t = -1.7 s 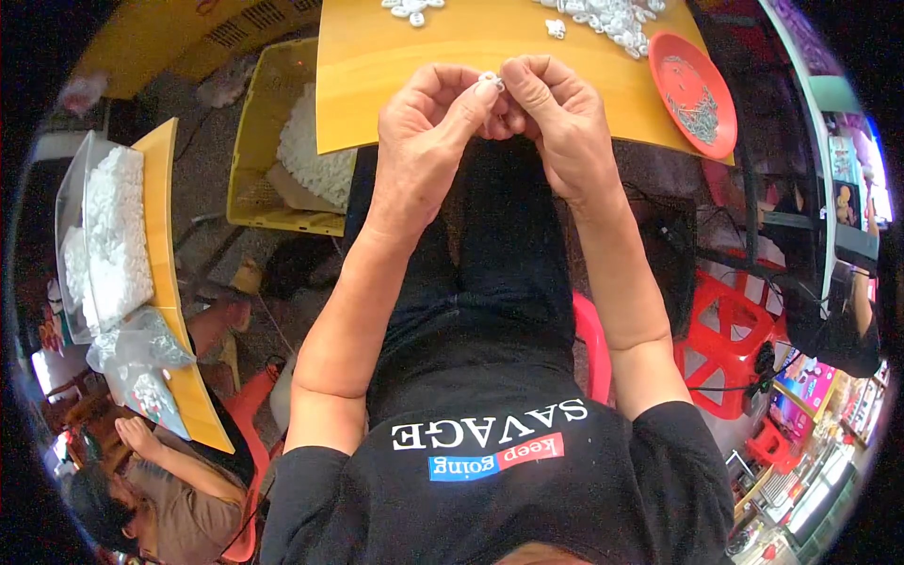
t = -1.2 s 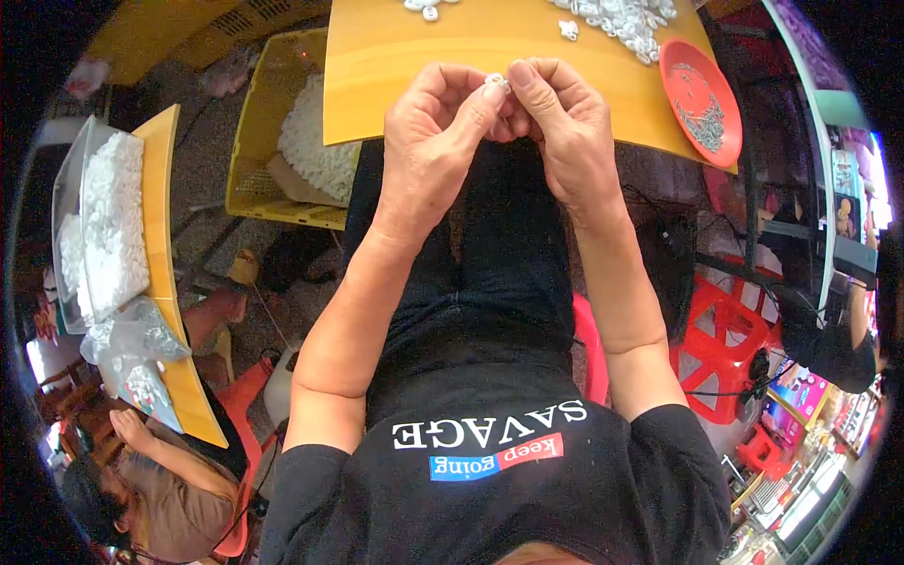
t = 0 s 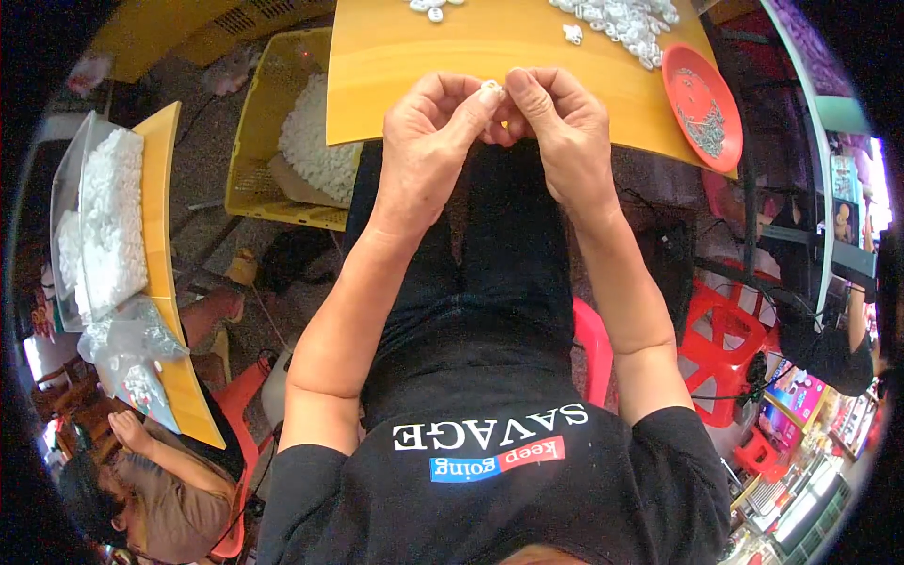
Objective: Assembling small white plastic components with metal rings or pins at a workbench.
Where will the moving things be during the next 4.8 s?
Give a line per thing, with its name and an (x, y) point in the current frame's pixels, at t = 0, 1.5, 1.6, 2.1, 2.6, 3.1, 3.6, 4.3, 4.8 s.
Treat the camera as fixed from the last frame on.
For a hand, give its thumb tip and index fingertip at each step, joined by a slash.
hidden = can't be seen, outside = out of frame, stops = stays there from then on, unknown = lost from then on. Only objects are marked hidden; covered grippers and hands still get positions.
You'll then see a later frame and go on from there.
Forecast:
right hand: (515, 77)/(504, 87) (520, 79)/(510, 92) (513, 84)/(509, 94) (512, 91)/(515, 97) (508, 92)/(519, 101) (511, 81)/(512, 88) (507, 92)/(521, 93) (498, 83)/(512, 81) (491, 75)/(504, 77)

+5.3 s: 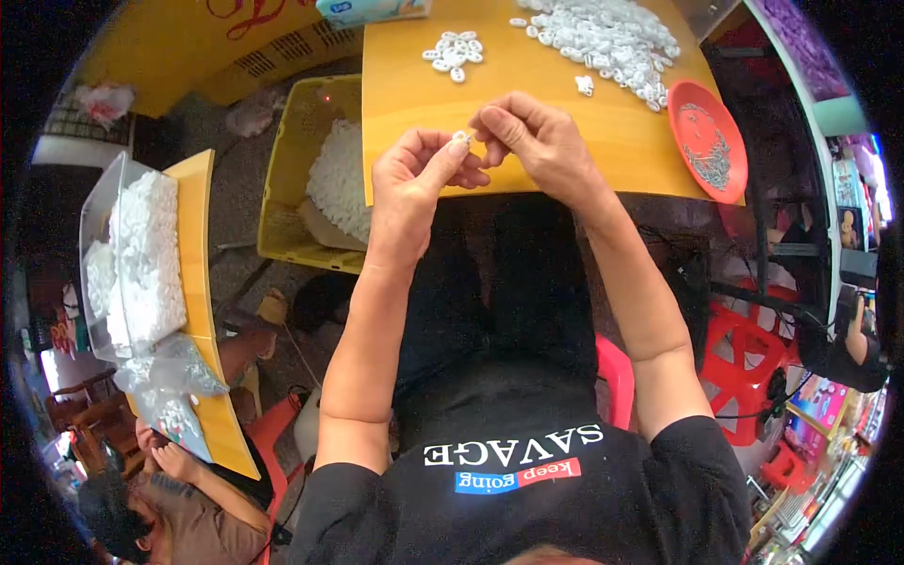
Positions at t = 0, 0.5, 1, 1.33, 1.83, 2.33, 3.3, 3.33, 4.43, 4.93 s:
small white plastic insert: (460, 138) (460, 144) (448, 133) (434, 130) (468, 136) (495, 152) (544, 173) stops
oval white plastic shell: (458, 75) (458, 75) (459, 72) (463, 79) (482, 118) (522, 135) (577, 168) (576, 170) (569, 175) (562, 176)
small metal spring: (472, 136) (465, 131) (459, 127) (443, 123) hidden hidden hidden hidden hidden hidden
left hand: (462, 140)/(465, 147) (465, 146)/(468, 151) (449, 135)/(450, 142) (436, 132)/(438, 136) (468, 142)/(469, 134) (492, 155)/(495, 148) (548, 176)/(543, 177) stops
right hand: (484, 115)/(477, 125) (472, 136)/(479, 133) (464, 69)/(479, 66) (470, 82)/(484, 76) (493, 118)/(489, 107) (532, 131)/(523, 116) (593, 173)/(572, 147) (593, 174)/(572, 148) (584, 179)/(562, 154) (577, 182)/(560, 156)

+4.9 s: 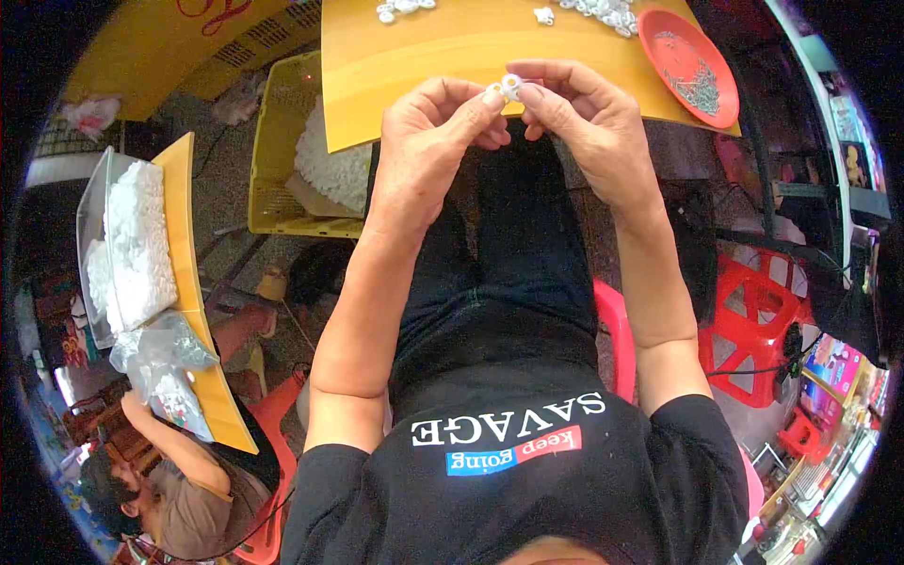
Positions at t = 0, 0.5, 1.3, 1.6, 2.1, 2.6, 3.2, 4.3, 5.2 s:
small white plastic insert: (494, 92) (498, 88) (474, 111) (476, 104) (280, 86) hidden hidden hidden hidden
oval white plastic shell: (511, 86) (502, 86) (474, 105) (475, 103) (280, 86) hidden hidden hidden hidden
small white plastic insert: hidden hidden hidden hidden hidden hidden (541, 30) (489, 71) (504, 84)
left hand: (499, 92)/(498, 99) (497, 95)/(496, 101) (453, 99)/(504, 90) (462, 102)/(499, 94) (297, 82)/(295, 69) (384, 90)/(375, 65) (472, 86)/(474, 73) (483, 82)/(480, 72) (496, 89)/(501, 77)
right hand: (529, 90)/(511, 71) (514, 93)/(499, 74) (489, 103)/(483, 53) (489, 107)/(486, 54) (498, 80)/(487, 56) (563, 13)/(560, 6) (555, 25)/(547, 33) (505, 74)/(508, 68) (523, 88)/(527, 84)

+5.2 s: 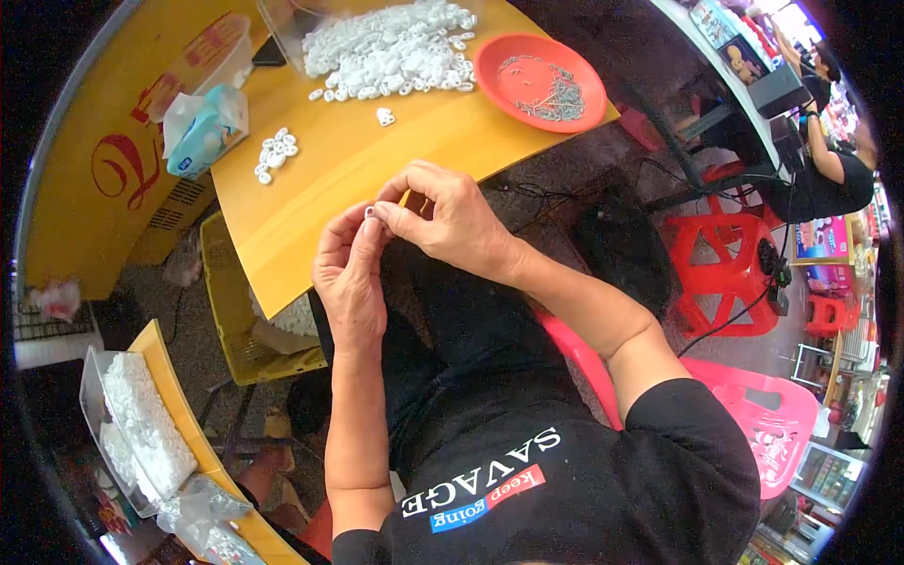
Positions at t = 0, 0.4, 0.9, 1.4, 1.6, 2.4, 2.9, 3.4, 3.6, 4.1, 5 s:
small white plastic insert: (370, 212) (376, 206) (392, 199) (358, 208) stops
left hand: (365, 221)/(366, 205) (372, 217)/(360, 197) (395, 218)/(387, 195) (354, 218)/(356, 209) (349, 220)/(352, 211) stops
right hand: (386, 209)/(389, 202) (389, 206)/(394, 200) (400, 195)/(400, 201) (531, 73)/(535, 66) (531, 80)/(533, 71) (531, 82)/(533, 75) (539, 62)/(532, 55) (539, 60)/(530, 53) (541, 60)/(530, 57) (540, 61)/(530, 57) (545, 68)/(537, 61)

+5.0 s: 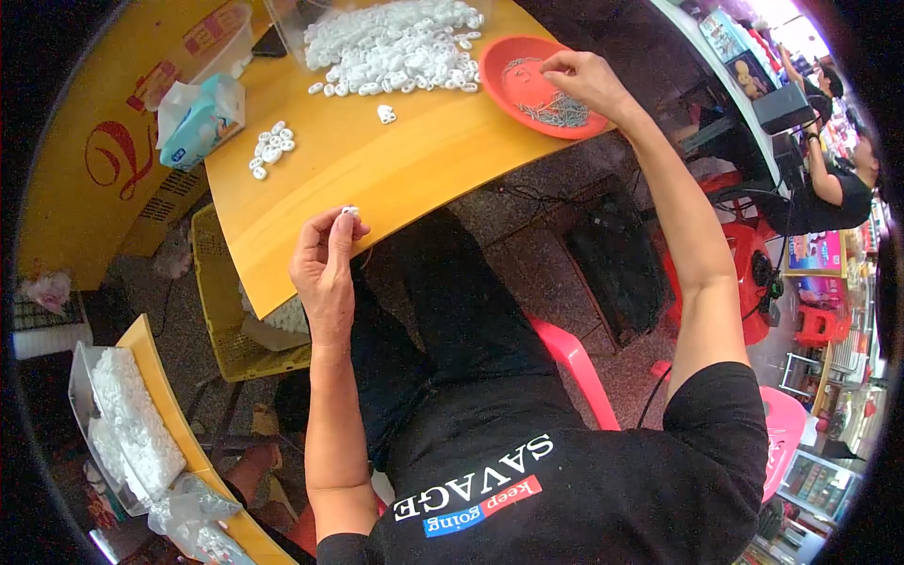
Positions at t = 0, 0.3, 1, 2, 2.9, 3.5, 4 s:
small white plastic insert: (350, 210) (345, 211) (332, 213) (322, 216) (324, 215) (321, 199) (325, 192)
right hand: (551, 73)/(542, 65) (542, 78)/(539, 71) (542, 72)/(543, 65) (531, 71)/(538, 68) (540, 83)/(542, 79) (572, 31)/(578, 25) outside

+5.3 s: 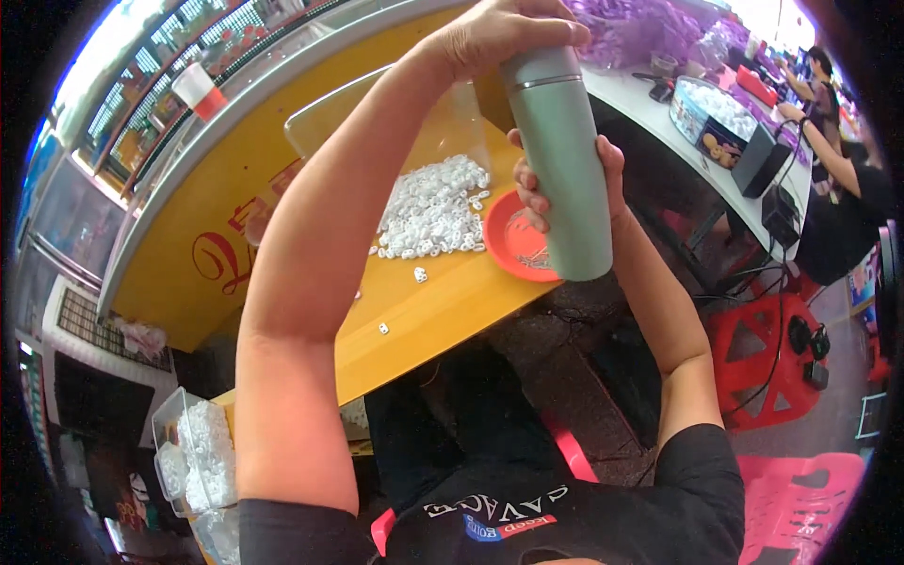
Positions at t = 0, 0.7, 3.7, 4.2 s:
green thermos bottle: (565, 177) (554, 140) (460, 232) (460, 232)
grey thermos cup lid: (538, 59) (536, 51) (327, 450) (320, 479)
left hand: (592, 37)/(586, 37) (542, 35)/(531, 18) (371, 427)/(387, 420) (355, 468)/(377, 469)
right hand: (609, 130)/(513, 138) (533, 136)/(551, 102) (384, 413)/(340, 375) (384, 461)/(333, 410)

